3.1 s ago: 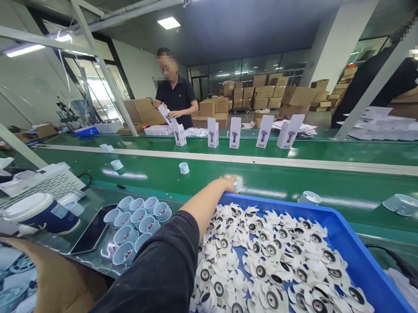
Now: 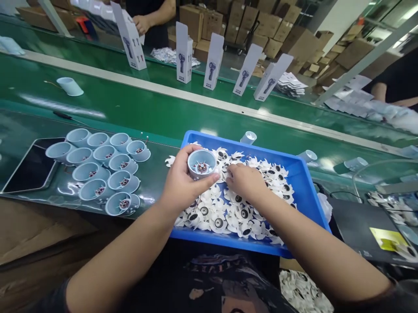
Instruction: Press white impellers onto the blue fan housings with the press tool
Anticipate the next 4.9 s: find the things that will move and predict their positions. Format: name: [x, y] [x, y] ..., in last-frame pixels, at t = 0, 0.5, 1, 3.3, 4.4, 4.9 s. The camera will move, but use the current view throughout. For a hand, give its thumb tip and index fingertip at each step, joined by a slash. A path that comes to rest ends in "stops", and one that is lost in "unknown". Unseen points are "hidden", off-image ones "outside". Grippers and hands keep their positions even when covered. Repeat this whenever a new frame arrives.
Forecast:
white cylindrical press tool: [408, 236] [408, 236] [408, 236] hidden hidden outside
light blue fan housing: [138, 150] [138, 150] [138, 150] [274, 210] [228, 183] [204, 161]
light blue fan housing: [202, 164] [208, 173] [231, 200] [231, 132] stops
white impeller: hidden [246, 177] [233, 200] hidden hidden hidden
left hand: [220, 175]/[203, 151] [225, 187]/[213, 159] [236, 203]/[240, 187] [282, 232]/[297, 197] [253, 200]/[242, 175] [230, 173]/[206, 149]
right hand: [225, 177]/[228, 174] [249, 181]/[241, 179] [240, 202]/[231, 193] unknown

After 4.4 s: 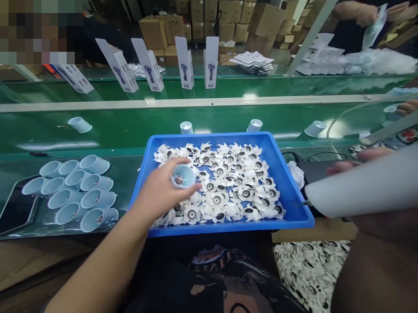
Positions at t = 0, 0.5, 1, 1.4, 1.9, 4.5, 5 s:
white cylindrical press tool: hidden [318, 180] [318, 180] [318, 180] [318, 180] [385, 144] [362, 163]
light blue fan housing: [183, 177] [145, 163] [147, 166] [182, 199] [175, 195] [181, 129] [181, 129]
light blue fan housing: [80, 124] [80, 124] [80, 124] [80, 124] [80, 124] [245, 221] [204, 197]
white impeller: hidden hidden [193, 169] [177, 194] [166, 195] hidden hidden
left hand: [204, 186]/[194, 166] [168, 167]/[148, 151] [156, 178]/[144, 155] [183, 207]/[179, 183] [184, 204]/[175, 180] [278, 244]/[261, 210] [220, 211]/[214, 176]

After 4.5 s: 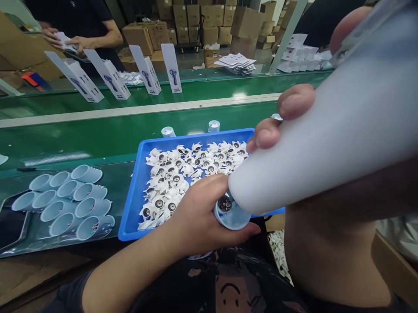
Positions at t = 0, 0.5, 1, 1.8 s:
white cylindrical press tool: [333, 130] [318, 149] [304, 165] [304, 165]
light blue fan housing: [233, 211] [192, 192] [137, 175] [127, 192]
left hand: [257, 225]/[242, 198] [210, 205]/[203, 173] [165, 176]/[154, 164] [166, 197]/[150, 167]

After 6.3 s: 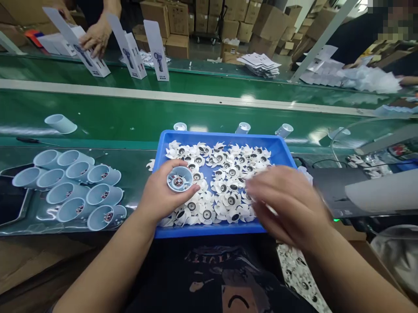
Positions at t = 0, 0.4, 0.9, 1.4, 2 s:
light blue fan housing: [180, 180] [150, 176] [148, 174] [164, 172] [202, 200]
left hand: [198, 184]/[187, 167] [178, 177]/[159, 158] [176, 174]/[159, 158] [182, 178]/[167, 158] [213, 206]/[211, 188]
right hand: [232, 184]/[223, 176] [197, 184]/[196, 177] [207, 178]/[204, 174] [204, 182]/[203, 175] [214, 202]/[205, 191]

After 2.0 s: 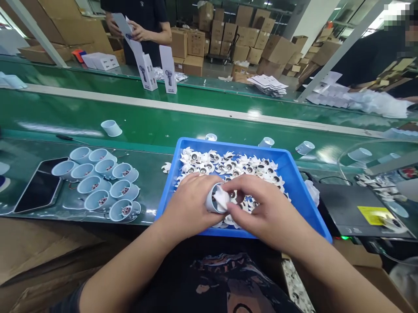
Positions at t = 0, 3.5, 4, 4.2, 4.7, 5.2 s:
light blue fan housing: [216, 198] [191, 136] stops
light blue fan housing: [111, 128] [289, 235] [223, 193] [182, 171] [185, 176] [153, 184]
left hand: [224, 206]/[224, 190] [318, 258]/[308, 220] [235, 205]/[227, 180] [199, 175]/[176, 159] [201, 184]/[184, 157] [185, 192]/[165, 161]

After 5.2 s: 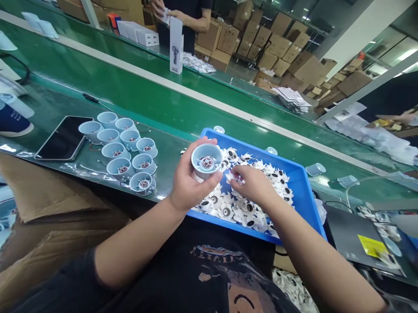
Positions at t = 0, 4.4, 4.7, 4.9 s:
light blue fan housing: [206, 161] [215, 122] stops
light blue fan housing: [146, 147] [201, 173] [198, 169] [196, 167]
left hand: [223, 177]/[209, 144] [226, 181]/[219, 164] [228, 177]/[216, 151] [224, 176]/[208, 149]

